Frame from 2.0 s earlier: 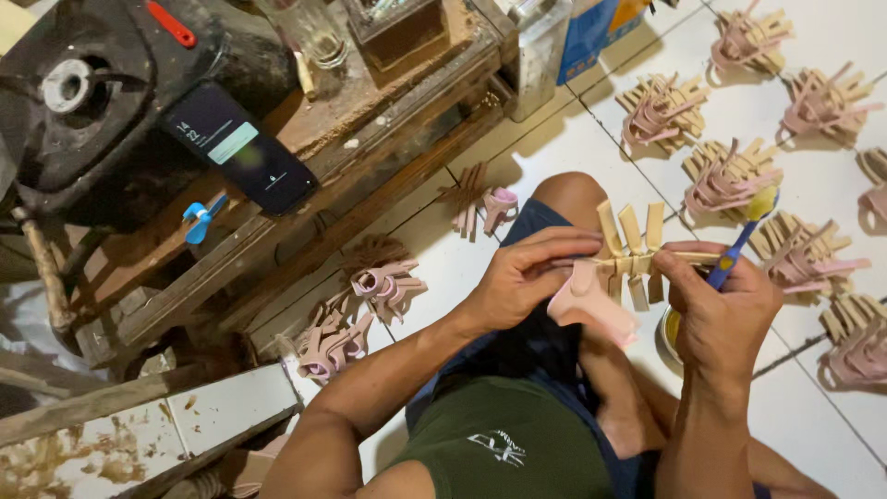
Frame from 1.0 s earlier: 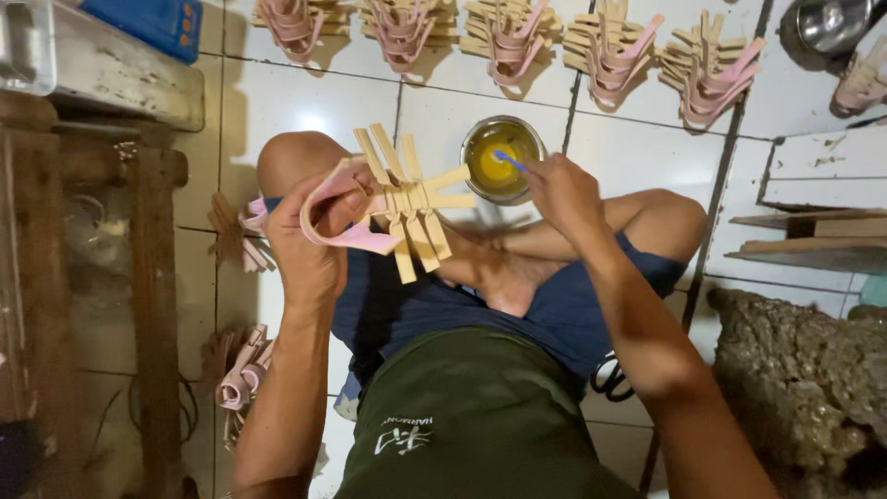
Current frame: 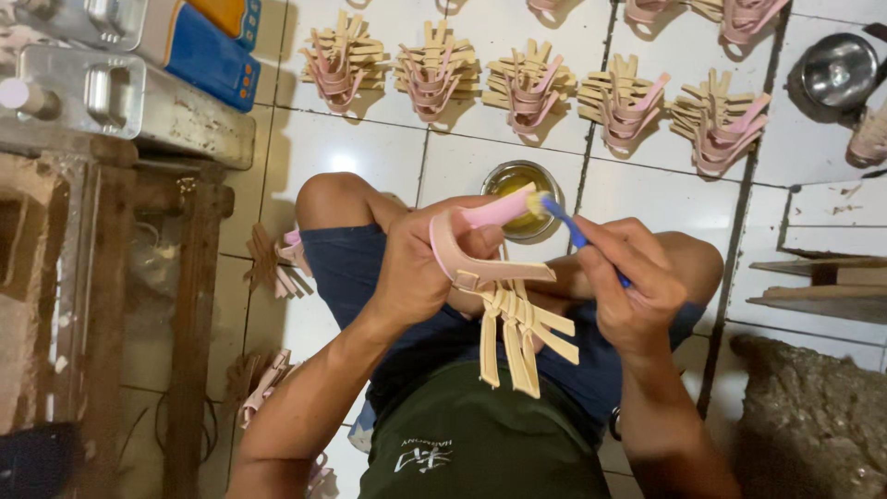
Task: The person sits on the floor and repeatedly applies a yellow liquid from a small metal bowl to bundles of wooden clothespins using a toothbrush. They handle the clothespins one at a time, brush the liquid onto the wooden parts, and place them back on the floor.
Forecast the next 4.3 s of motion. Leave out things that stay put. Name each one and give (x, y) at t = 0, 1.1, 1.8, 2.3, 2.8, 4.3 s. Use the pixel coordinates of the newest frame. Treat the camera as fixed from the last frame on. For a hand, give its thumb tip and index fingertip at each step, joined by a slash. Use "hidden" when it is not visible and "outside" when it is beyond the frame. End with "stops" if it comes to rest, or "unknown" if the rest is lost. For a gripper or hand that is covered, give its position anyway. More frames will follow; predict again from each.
blue and yellow toothbrush: (571, 226) (627, 221) (591, 214) (622, 220) (605, 225) (624, 228)
pink and tan strap bundle: (492, 284) (526, 280) (527, 290) (509, 305) (495, 300) (501, 272)
left hand: (486, 231)/(503, 204) (511, 299)/(520, 268) (505, 310)/(547, 278) (482, 327)/(546, 283) (460, 323)/(540, 289) (498, 281)/(534, 246)
right hand: (584, 243)/(585, 216) (602, 245)/(593, 223) (564, 244)/(567, 230) (636, 251)/(626, 214) (629, 248)/(624, 219) (640, 249)/(645, 226)

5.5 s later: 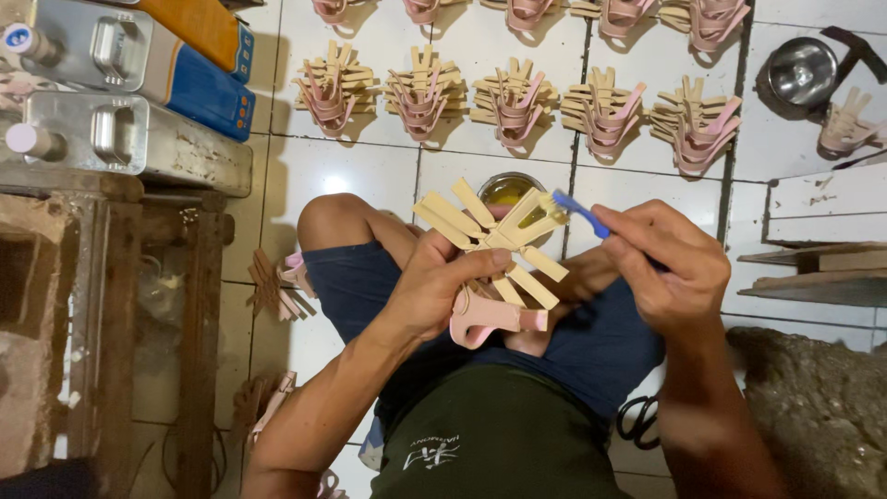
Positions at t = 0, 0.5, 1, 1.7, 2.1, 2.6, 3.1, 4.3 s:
blue and yellow toothbrush: (589, 218) (602, 189) (591, 205) (586, 224) (580, 226) (586, 227) (623, 196) (553, 234)
pink and tan strap bundle: (492, 263) (495, 265) (488, 263) (476, 240) (478, 245) (474, 235) (467, 230) (446, 217)
left hand: (502, 257)/(512, 215) (504, 265)/(516, 218) (505, 255)/(517, 212) (480, 220)/(484, 183) (476, 224)/(480, 186) (481, 222)/(498, 196) (473, 227)/(496, 208) (485, 231)/(468, 226)
right hand: (609, 233)/(605, 205) (621, 216)/(622, 192) (611, 226)/(608, 205) (598, 242)/(600, 215) (599, 239)/(599, 215) (600, 244)/(600, 219) (628, 227)/(628, 200) (570, 251)/(564, 227)

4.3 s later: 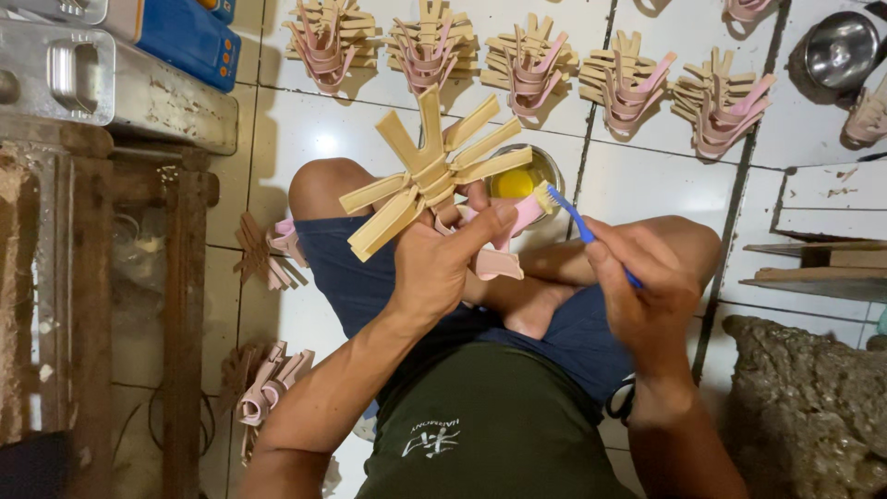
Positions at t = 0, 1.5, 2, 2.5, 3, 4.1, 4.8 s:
blue and yellow toothbrush: (578, 222) (527, 97) outside outside (544, 113) (537, 140) (552, 175)
pink and tan strap bundle: (450, 190) (519, 65) outside outside stops
pink and tan strap bundle: (270, 247) (270, 247) (270, 247) (270, 247) (270, 247) (475, 189) (501, 172)
left hand: (505, 216)/(485, 208) (429, 182)/(426, 159) (453, 150)/(440, 137) (453, 152)/(441, 135) (398, 136)/(394, 118) (386, 159)/(374, 112) (502, 166)/(513, 154)
right hand: (596, 242)/(592, 215) (501, 101)/(513, 100) outside outside (512, 104)/(509, 106) (516, 185)/(498, 168) (526, 189)/(536, 175)

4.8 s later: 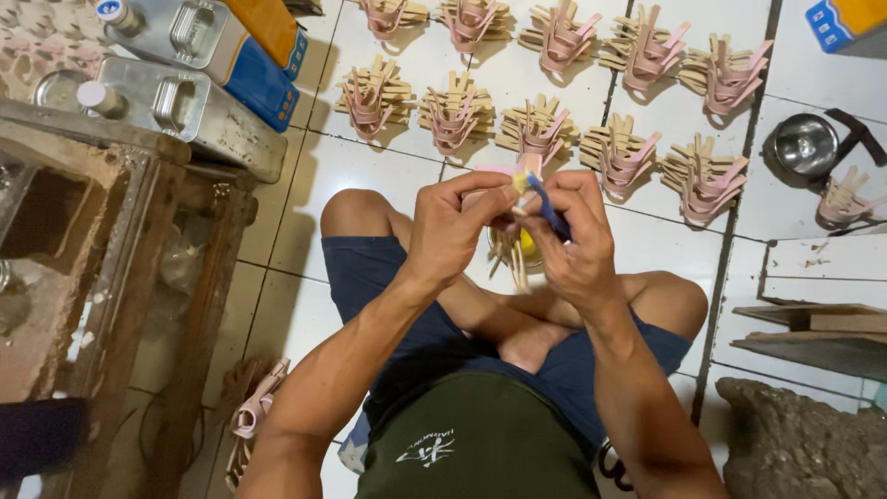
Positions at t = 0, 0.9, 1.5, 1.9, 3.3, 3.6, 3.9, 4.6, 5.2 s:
blue and yellow toothbrush: (545, 204) (565, 199) (566, 206) (630, 237) (595, 213) (593, 203) (597, 193) (606, 219) (539, 233)
pink and tan strap bundle: (507, 222) (523, 222) (525, 269) (494, 273) (506, 241) (510, 237) (521, 230) (514, 240) (420, 260)
left hand: (504, 196)/(514, 188) (504, 212)/(514, 196) (498, 239)/(510, 218) (497, 258)/(487, 212) (475, 249)/(491, 238) (470, 247)/(490, 230) (483, 246)/(473, 195) (479, 219)/(479, 199) (406, 226)/(411, 214)
right hand: (523, 215)/(531, 203) (521, 219)/(562, 164) (525, 253)/(578, 167) (568, 235)/(575, 200) (534, 221)/(540, 208) (537, 217)/(540, 203) (545, 208)/(544, 197) (580, 228)/(571, 219) (541, 230)/(548, 237)

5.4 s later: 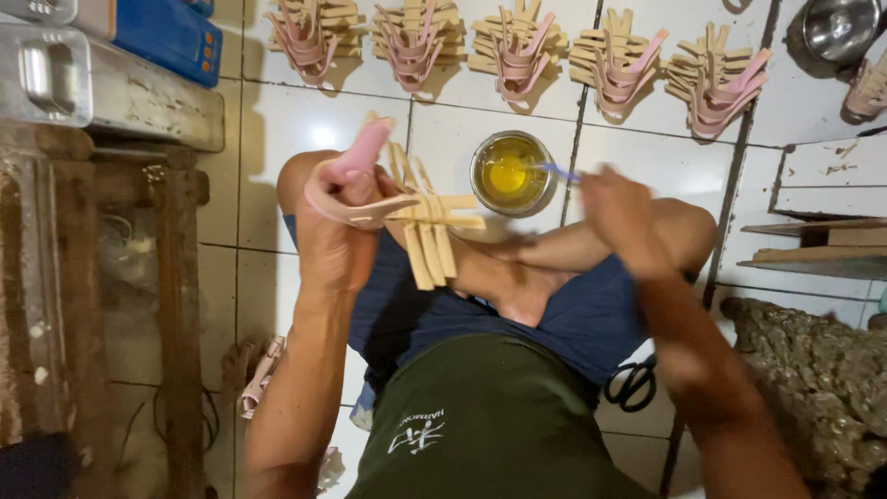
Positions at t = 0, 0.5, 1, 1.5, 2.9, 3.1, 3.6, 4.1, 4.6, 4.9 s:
blue and yellow toothbrush: (561, 173) (596, 190) (591, 186) (717, 150) (597, 212) (615, 173) (602, 217) (601, 217) (641, 192) (659, 179)
pink and tan strap bundle: (395, 205) (485, 244) (476, 245) (484, 211) (489, 284) (488, 281) (487, 271) (490, 256) (498, 254) (519, 238)
left hand: (357, 179)/(352, 172) (484, 197)/(500, 164) (480, 201)/(495, 168) (481, 224)/(476, 190) (460, 309)/(531, 263) (463, 313)/(529, 260) (458, 301)/(523, 240) (477, 289)/(514, 229) (501, 277)/(526, 220) (481, 242)/(494, 189)
right hand: (582, 177)/(585, 181) (607, 209)/(611, 183) (600, 210)/(601, 180) (719, 178)/(707, 151) (616, 216)/(608, 190) (631, 202)/(630, 171) (621, 222)/(620, 195) (613, 233)/(615, 206) (624, 213)/(620, 188) (600, 208)/(603, 206)

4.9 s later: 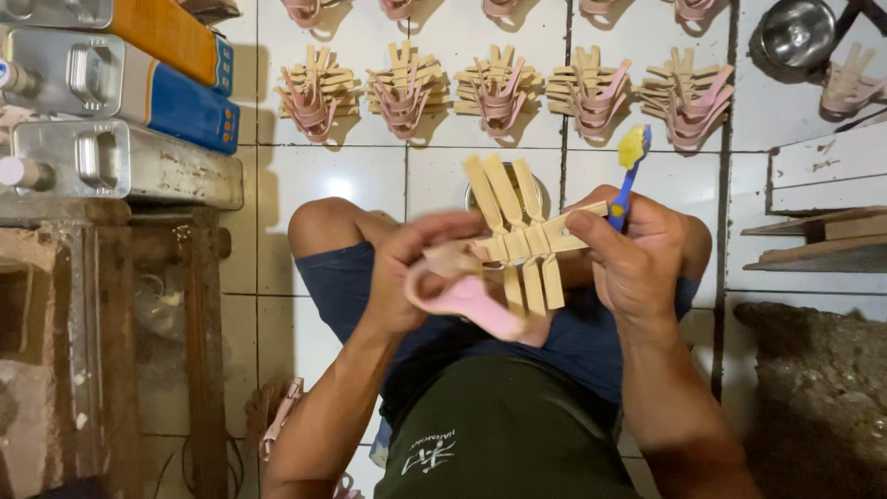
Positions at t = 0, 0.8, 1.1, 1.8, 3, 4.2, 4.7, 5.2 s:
blue and yellow toothbrush: (625, 187) (630, 182) (592, 205) (547, 218) (579, 214) (558, 220) (581, 228) (638, 184)
pink and tan strap bundle: (502, 252) (490, 257) (492, 260) (475, 279) (456, 243) (451, 227) (443, 220) (425, 218)
left hand: (462, 257)/(472, 210) (483, 268)/(477, 248) (484, 282)/(487, 271) (496, 269)/(492, 227) (456, 224)/(464, 196) (457, 212)/(461, 177) (454, 215)/(446, 167) (439, 225)/(430, 171)
right hand: (576, 219)/(579, 217) (598, 207)/(576, 202) (563, 238)/(551, 228) (569, 227)/(559, 210) (594, 233)/(592, 204) (572, 237)/(571, 212) (595, 238)/(589, 217) (635, 213)/(626, 191)

